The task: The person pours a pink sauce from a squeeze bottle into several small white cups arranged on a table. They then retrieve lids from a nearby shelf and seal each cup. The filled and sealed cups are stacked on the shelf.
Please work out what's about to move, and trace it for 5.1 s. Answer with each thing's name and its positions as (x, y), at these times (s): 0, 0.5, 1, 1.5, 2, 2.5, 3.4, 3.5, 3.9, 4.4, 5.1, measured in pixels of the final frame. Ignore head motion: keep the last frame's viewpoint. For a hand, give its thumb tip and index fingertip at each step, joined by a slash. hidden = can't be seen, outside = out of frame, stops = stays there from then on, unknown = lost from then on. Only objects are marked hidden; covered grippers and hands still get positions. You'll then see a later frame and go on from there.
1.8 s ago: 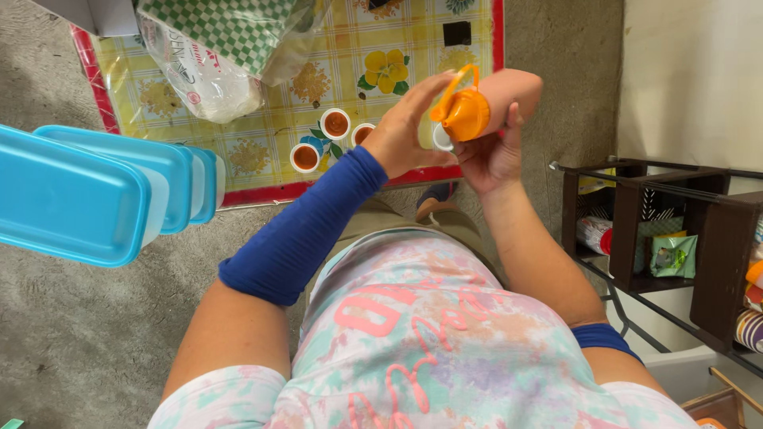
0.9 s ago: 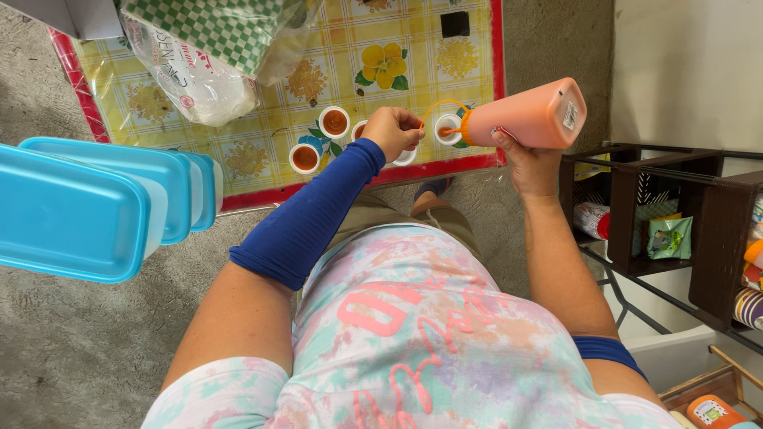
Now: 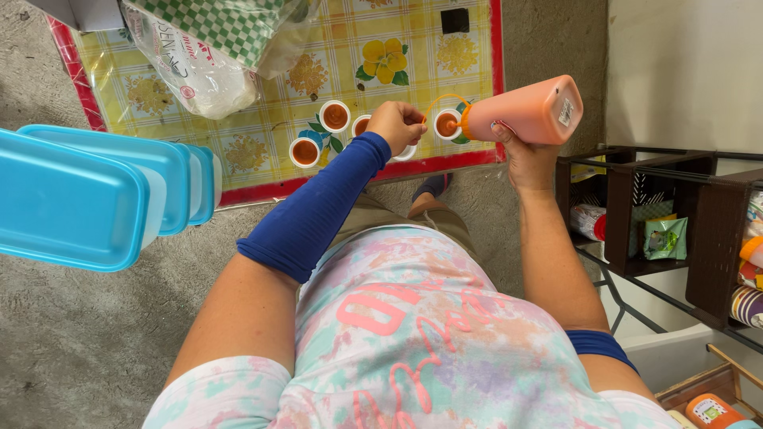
pink sauce squeeze bottle with orange cap: (522, 116) (519, 121) (487, 122) (490, 118) (488, 118) (498, 117) (508, 121) (508, 120) (509, 115) (598, 163) outside
left hand: (425, 128)/(422, 122) (415, 127)/(415, 122) (386, 146)/(385, 139) (386, 144)/(385, 136) (388, 146)/(386, 138) (399, 138)/(399, 131) (416, 135)/(419, 129) (418, 134)/(421, 129) (424, 128)/(427, 125) (569, 168)/(576, 133) outside
right hand: (498, 129)/(513, 113) (496, 136)/(516, 115) (462, 147)/(473, 131) (459, 143)/(471, 131) (459, 143)/(470, 131) (475, 137)/(493, 117) (509, 126)/(505, 113) (509, 124)/(502, 111) (515, 124)/(508, 107) (655, 201)/(632, 159) outside

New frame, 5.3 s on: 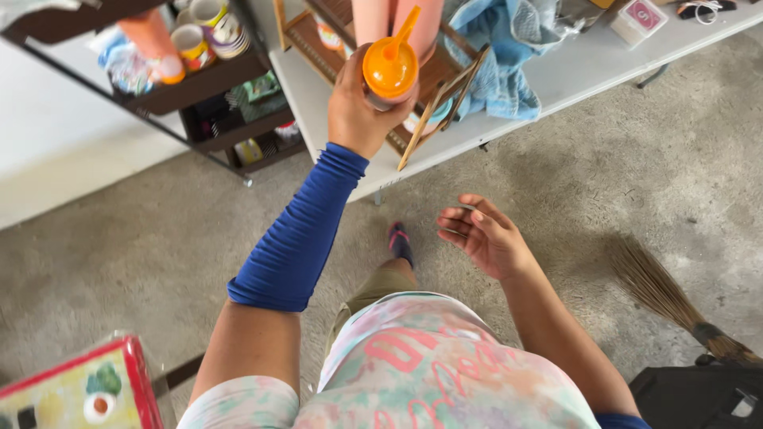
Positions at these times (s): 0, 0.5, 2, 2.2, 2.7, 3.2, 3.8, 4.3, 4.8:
pink sauce squeeze bottle with orange cap: (391, 76) (422, 81) (340, 129) stops
clear plastic sleeve of lids: hidden (562, 10) (562, 10) (551, 25) (554, 17) (547, 13) (560, 18) (558, 47) (571, 39)
left hand: (412, 99)/(370, 44) (428, 101)/(407, 51) (467, 122)/(450, 107) (477, 112)/(458, 95) (515, 52)/(503, 38) (495, 43)/outside (513, 75)/(512, 58) (496, 83)/(511, 86) (511, 87)/(531, 82)
right hand: (479, 213)/(463, 200) (510, 164)/(501, 156) (537, 73)/(511, 60) (529, 63)/(510, 53) (533, 68)/(533, 27) (536, 66)/(539, 33) (542, 78)/(541, 33) (561, 85)/(533, 49) (556, 91)/(536, 63)

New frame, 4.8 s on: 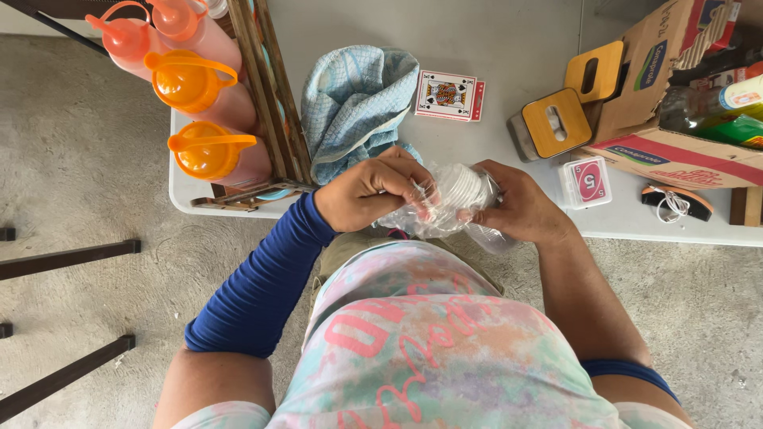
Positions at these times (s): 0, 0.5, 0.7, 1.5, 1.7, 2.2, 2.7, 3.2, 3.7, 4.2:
clear plastic sleeve of lids: (451, 203) (445, 209) (424, 202) (420, 204) (431, 188) (389, 186) (412, 230) hidden hidden hidden
stack of white lids: hidden hidden hidden (412, 179) (375, 175) (329, 202) (284, 264) (152, 308) (62, 289) (23, 272)
small white lid: hidden hidden hidden hidden hidden hidden hidden (84, 381) (5, 428) (22, 390)
left hand: (402, 207)/(419, 214) (405, 195)/(431, 183) (380, 185)/(397, 189) (403, 215)/(394, 176) (375, 196)/(363, 171) (319, 218)/(311, 175) (289, 284)/(287, 250) (152, 355)/(144, 326) (58, 399)/(11, 419) (70, 378)/(32, 387)
right hand: (462, 221)/(461, 178) (462, 221)/(454, 183) (460, 202)/(450, 167) (431, 182)/(413, 170) (433, 176)/(428, 158) (397, 184)/(383, 135) (300, 289)/(252, 257) (172, 330)/(126, 299) (77, 307)/(41, 282) (38, 292)/(7, 264)

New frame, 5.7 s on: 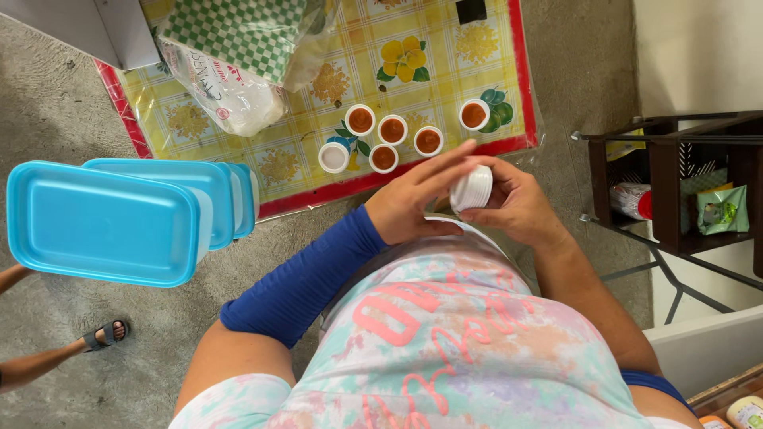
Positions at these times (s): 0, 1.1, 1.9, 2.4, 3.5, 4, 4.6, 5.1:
stack of white lids: (472, 188) (537, 202) (541, 197) (524, 194) (551, 204) (560, 204) (546, 196) (539, 192)
small white sauce cup: (473, 114) (473, 114) (473, 114) (473, 114) (473, 114) (458, 116) (440, 118) (346, 107)
small white lid: hidden (368, 104) (359, 104) (351, 104) (351, 104) (351, 104) (351, 104) hidden
small white lid: hidden hidden hidden hidden (459, 126) (451, 121) (440, 116) (346, 105)
left hand: (447, 230)/(467, 163) (367, 123)/(364, 86) (370, 132)/(360, 89) (459, 200)/(483, 132) (437, 149)/(455, 107) (462, 160)/(452, 114) (431, 137)/(450, 113) (349, 121)/(341, 82)
right hand: (465, 215)/(464, 163) (531, 220)/(530, 180) (538, 213)/(534, 175) (522, 216)/(520, 175) (546, 220)/(543, 184) (558, 215)/(553, 181) (545, 210)/(539, 175) (538, 205)/(531, 170)

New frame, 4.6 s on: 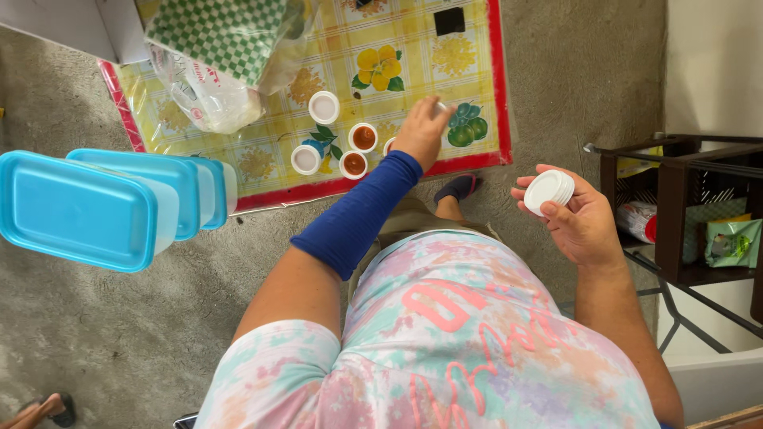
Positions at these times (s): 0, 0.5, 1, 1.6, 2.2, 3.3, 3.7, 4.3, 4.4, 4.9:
stack of white lids: (548, 192) (540, 188) (479, 177) (463, 179) (486, 178) (492, 173) (480, 174) (457, 181) (453, 185) (471, 179)
small white sauce cup: (353, 164) (353, 164) (353, 164) (353, 164) (353, 164) (341, 163) (320, 153) (306, 151) stops
small white sauce cup: (439, 112) (343, 103) (323, 95) stops
small white lid: (439, 110) (343, 100) (323, 93) stops
small white lid: hidden hidden hidden (403, 162) (376, 144) (355, 157) (328, 148) (305, 150) stops
left hand: (432, 131)/(451, 106) (349, 116)/(339, 76) (421, 192)/(430, 124) (411, 191)/(408, 138) (388, 160)/(371, 128) (380, 174)/(370, 139) (349, 159)/(326, 128) (437, 222)/(442, 147) (446, 219)/(460, 153) (395, 151)/(382, 108)
right hand: (546, 207)/(541, 170) (539, 202)/(533, 164) (479, 194)/(469, 158) (463, 195)/(451, 161) (481, 194)/(473, 159) (489, 189)/(480, 155) (478, 189)/(468, 154) (456, 196)/(444, 163) (454, 201)/(442, 169) (468, 192)/(456, 163)

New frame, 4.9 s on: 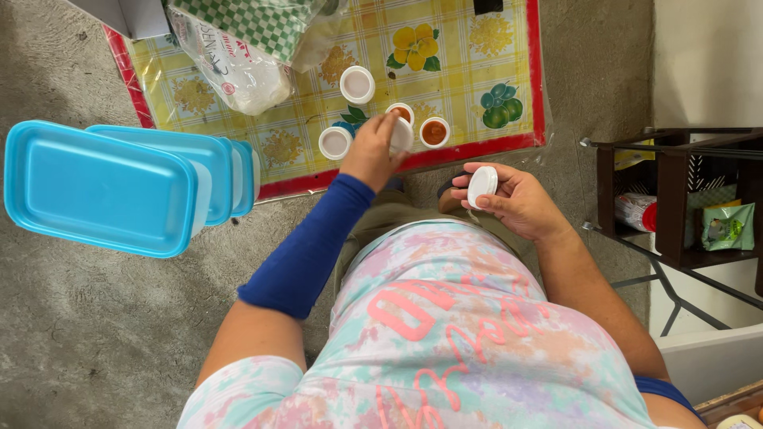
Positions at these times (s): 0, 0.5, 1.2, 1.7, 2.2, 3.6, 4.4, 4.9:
stack of white lids: (482, 187) (490, 187) (484, 181) (472, 179) (497, 180) hidden (491, 107) (491, 107)
small white sauce cup: hidden hidden hidden hidden hidden hidden (344, 157) (339, 179)
small white sauce cup: hidden hidden hidden hidden hidden hidden (366, 101) (373, 118)
small white sauce cup: (401, 114) (401, 114) (401, 114) (401, 114) (401, 114) (401, 114) (345, 98) (364, 116)
small white sauce cup: (335, 144) (335, 144) (335, 144) (335, 144) (335, 144) (335, 144) (317, 156) (329, 185)
small white sauce cup: (434, 132) (434, 132) (434, 132) (434, 132) (434, 132) (368, 152) (315, 153) (327, 184)
small white sauce cup: (356, 86) (356, 86) (356, 86) (356, 86) (356, 86) (356, 86) (335, 101) (362, 120)
small white lid: (401, 135) (386, 123) (383, 128) (387, 122) (387, 122) (387, 122) (350, 95) (365, 113)
small white lid: hidden hidden hidden (458, 178) (433, 133) (391, 146) (347, 149) (342, 172)
left hand: (405, 154)/(397, 109) (396, 148)/(382, 98) (387, 158)/(386, 106) (460, 207)/(475, 150) (429, 154)/(443, 119) (394, 164)/(393, 128) (359, 162)/(328, 123) (359, 181)/(328, 147)
right hand: (479, 199)/(467, 170) (484, 199)/(475, 170) (481, 194)/(471, 161) (474, 191)/(458, 171) (496, 188)/(487, 163) (439, 144)/(448, 84) (366, 117)/(361, 70) (367, 129)/(354, 88)

